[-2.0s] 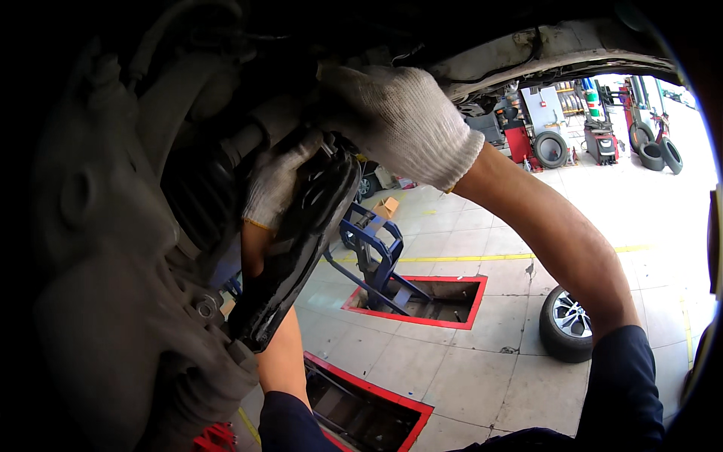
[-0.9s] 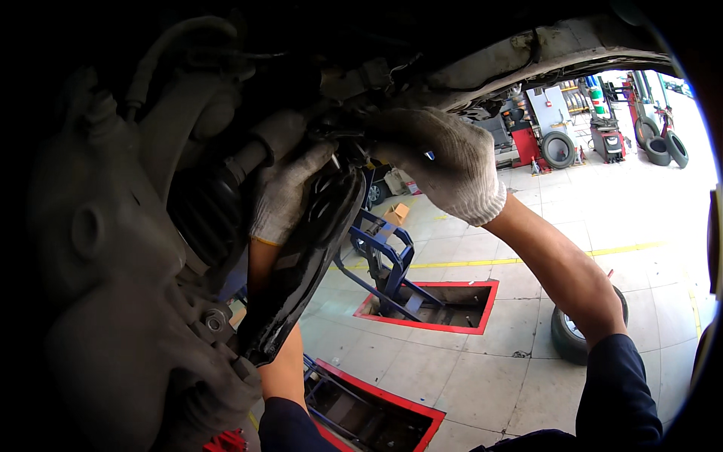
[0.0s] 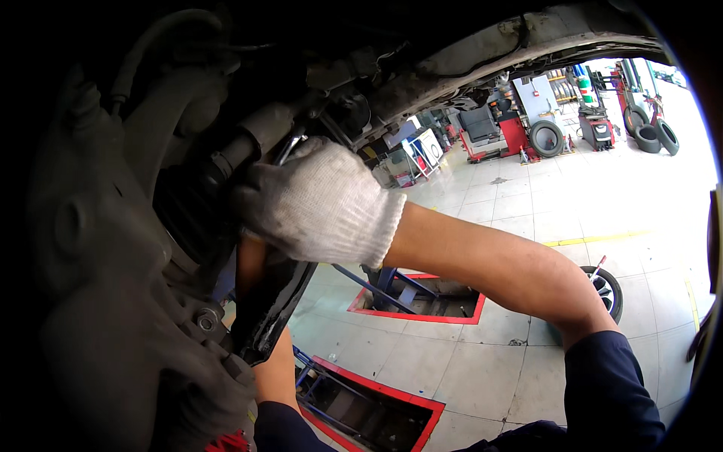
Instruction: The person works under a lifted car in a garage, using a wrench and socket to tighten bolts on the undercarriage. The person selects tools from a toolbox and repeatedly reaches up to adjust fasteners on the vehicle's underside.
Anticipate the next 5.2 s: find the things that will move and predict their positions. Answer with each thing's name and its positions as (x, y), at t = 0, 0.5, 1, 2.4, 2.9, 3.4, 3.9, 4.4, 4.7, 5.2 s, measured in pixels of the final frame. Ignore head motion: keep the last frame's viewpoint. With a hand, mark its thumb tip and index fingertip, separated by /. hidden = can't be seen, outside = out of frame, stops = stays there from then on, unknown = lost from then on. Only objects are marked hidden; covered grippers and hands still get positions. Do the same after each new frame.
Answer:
silver socket wrench: (293, 145) (297, 149) (310, 145) hidden hidden (296, 130) hidden hidden hidden hidden
left hand: (303, 154)/(297, 141) (299, 149)/(302, 135) (309, 140)/(311, 127) (289, 154)/(290, 138) (301, 137)/(300, 120) (298, 132)/(297, 115) (306, 126)/(302, 111) (301, 148)/(298, 128) (303, 146)/(296, 130) (301, 150)/(293, 135)
right hand: (263, 222)/(268, 200) (300, 156)/(306, 125) (298, 142)/(303, 123) (269, 214)/(282, 179) (278, 207)/(276, 173) (267, 171)/(261, 140) (311, 142)/(315, 112) (271, 179)/(269, 156) (278, 210)/(271, 182) (296, 171)/(300, 131)

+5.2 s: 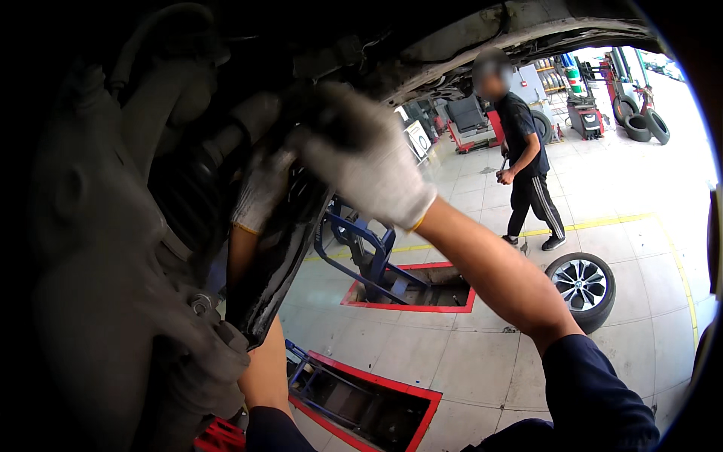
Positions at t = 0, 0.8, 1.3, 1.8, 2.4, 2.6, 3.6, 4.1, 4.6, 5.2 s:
silver socket wrench: hidden (288, 156) (308, 131) (313, 140) (310, 137) (288, 139) (288, 127) (288, 121) (290, 124) (291, 127)
left hand: (295, 130)/(287, 117) (302, 131)/(301, 117) (307, 130)/(306, 115) (304, 127)/(301, 113) (301, 129)/(294, 112) (293, 139)/(287, 121) (295, 132)/(287, 116) (288, 134)/(283, 117) (291, 131)/(287, 118) (309, 127)/(306, 116)
right hand: (292, 145)/(296, 108) (276, 169)/(276, 144) (290, 179)/(289, 149) (312, 99)/(316, 89) (322, 111)/(331, 83) (272, 203)/(267, 167) (305, 122)/(311, 95) (264, 176)/(266, 139) (269, 154)/(263, 117) (276, 193)/(275, 163)

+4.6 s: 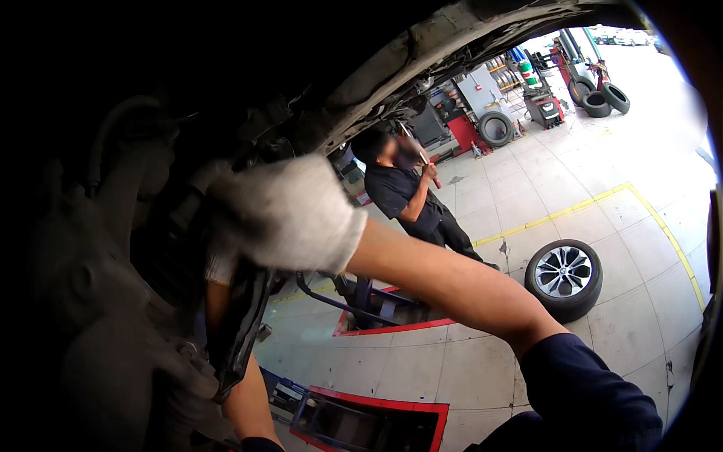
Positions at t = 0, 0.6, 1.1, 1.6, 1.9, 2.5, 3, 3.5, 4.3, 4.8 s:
silver socket wrench: (244, 181) (247, 182) (259, 168) (246, 185) (245, 185) (252, 181) (254, 188) (256, 195) (275, 196) (279, 189)
left hand: (248, 184)/(245, 171) (263, 179)/(261, 167) (262, 183)/(258, 168) (258, 186)/(254, 171) (258, 194)/(249, 177) (267, 182)/(268, 170) (256, 194)/(254, 181) (254, 196)/(252, 185) (267, 182)/(267, 177) (263, 183)/(261, 174)
right hand: (226, 216)/(217, 184) (242, 244)/(237, 217) (263, 174)/(264, 142) (233, 228)/(230, 202) (239, 225)/(230, 203) (238, 224)/(237, 202) (244, 219)/(236, 191) (264, 176)/(260, 162) (289, 187)/(294, 180) (297, 189)/(302, 179)

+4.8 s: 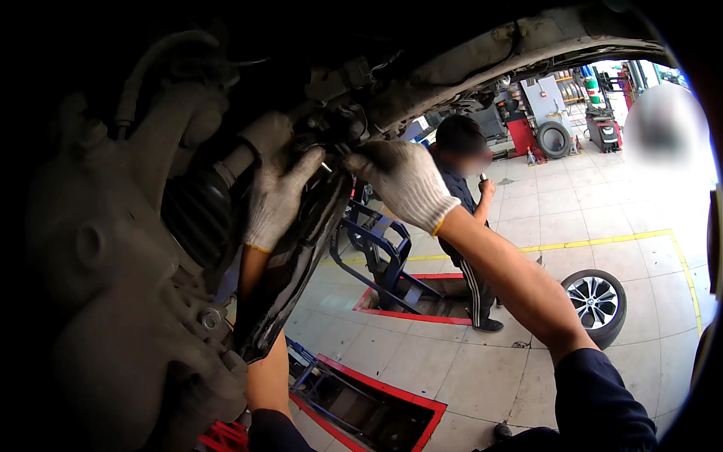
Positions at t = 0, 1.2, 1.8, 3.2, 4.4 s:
left hand: (309, 155)/(307, 145) (296, 157)/(287, 136) (290, 174)/(287, 154) (288, 197)/(274, 186) (275, 187)/(261, 173)
right hand: (347, 168)/(352, 158) (276, 162)/(295, 142) (271, 164)/(282, 142) (199, 160)/(237, 178) (253, 179)/(264, 157)

